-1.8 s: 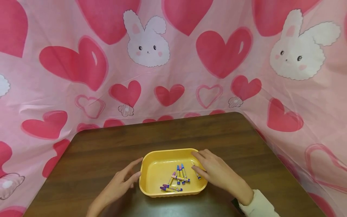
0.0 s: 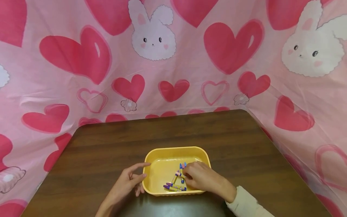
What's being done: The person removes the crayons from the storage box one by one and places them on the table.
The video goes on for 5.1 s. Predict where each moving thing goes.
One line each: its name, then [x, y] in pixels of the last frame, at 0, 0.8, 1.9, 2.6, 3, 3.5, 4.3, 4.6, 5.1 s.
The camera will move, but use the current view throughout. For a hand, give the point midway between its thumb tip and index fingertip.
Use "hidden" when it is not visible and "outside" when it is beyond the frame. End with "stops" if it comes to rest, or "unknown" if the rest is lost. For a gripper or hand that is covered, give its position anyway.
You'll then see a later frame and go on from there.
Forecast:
peach crayon: [182, 176] [190, 168] [227, 156] [233, 164] stops
right hand: [188, 181] [191, 172] [228, 160] [235, 167] [235, 167] [231, 162] [199, 163] [199, 165] [195, 167]

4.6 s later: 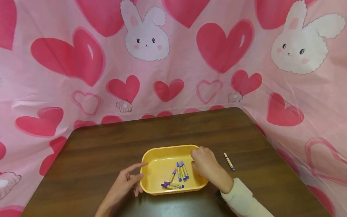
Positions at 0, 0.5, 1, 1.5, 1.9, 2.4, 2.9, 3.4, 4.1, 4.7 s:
peach crayon: [229, 162] [229, 162] [229, 162] [229, 162] [229, 162] [229, 162] [229, 162] [229, 162] [229, 162] [222, 165]
pale yellow crayon: hidden hidden hidden hidden [190, 161] [204, 158] [221, 152] [231, 155] [231, 161] [225, 165]
right hand: [195, 162] [192, 164] [191, 165] [190, 165] [190, 163] [203, 158] [222, 151] [232, 153] [231, 160] [225, 165]

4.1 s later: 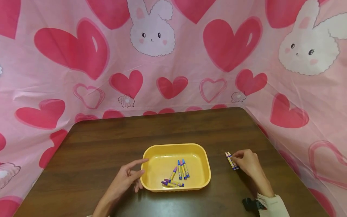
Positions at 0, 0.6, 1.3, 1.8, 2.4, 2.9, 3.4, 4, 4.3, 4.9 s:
peach crayon: [230, 161] [225, 165] [218, 168] stops
pale yellow crayon: [233, 161] [228, 165] [220, 168] stops
light blue crayon: [186, 168] [186, 168] [186, 168] [186, 168] [186, 168] [184, 165] [184, 166] [188, 161] [197, 156] [219, 152]
right hand: [233, 160] [227, 165] [220, 163] [199, 158] [188, 170] [188, 171] [188, 171] [191, 167] [200, 161] [222, 157]

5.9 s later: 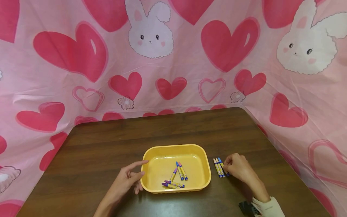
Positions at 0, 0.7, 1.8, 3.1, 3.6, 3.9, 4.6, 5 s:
pink crayon: [183, 171] [183, 171] [183, 171] [183, 171] [184, 171] [184, 171] [192, 157] [209, 151]
right hand: [226, 170] [226, 170] [202, 157] [191, 177] [190, 177] [190, 177] [197, 164] [213, 158]

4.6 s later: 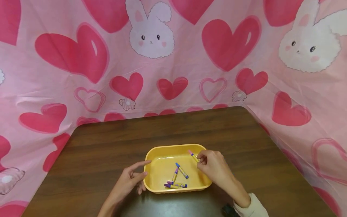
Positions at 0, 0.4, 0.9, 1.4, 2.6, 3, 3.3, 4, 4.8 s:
pink crayon: [195, 157] [212, 151] [224, 158] [226, 164] [226, 165] stops
right hand: [200, 164] [216, 158] [228, 164] [231, 170] [228, 162] [223, 158] [212, 158] [187, 165] [189, 177]

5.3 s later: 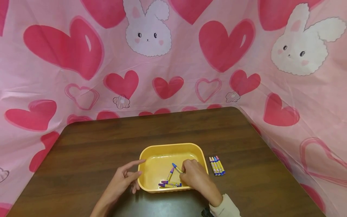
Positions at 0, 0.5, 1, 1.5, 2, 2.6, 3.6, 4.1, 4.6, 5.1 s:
blue crayon: [179, 170] [178, 165] [184, 157] [214, 157] [224, 164] stops
right hand: [184, 177] [183, 172] [190, 164] [218, 166] [227, 171] [227, 171] [227, 163] [202, 161] [178, 169] [165, 180]

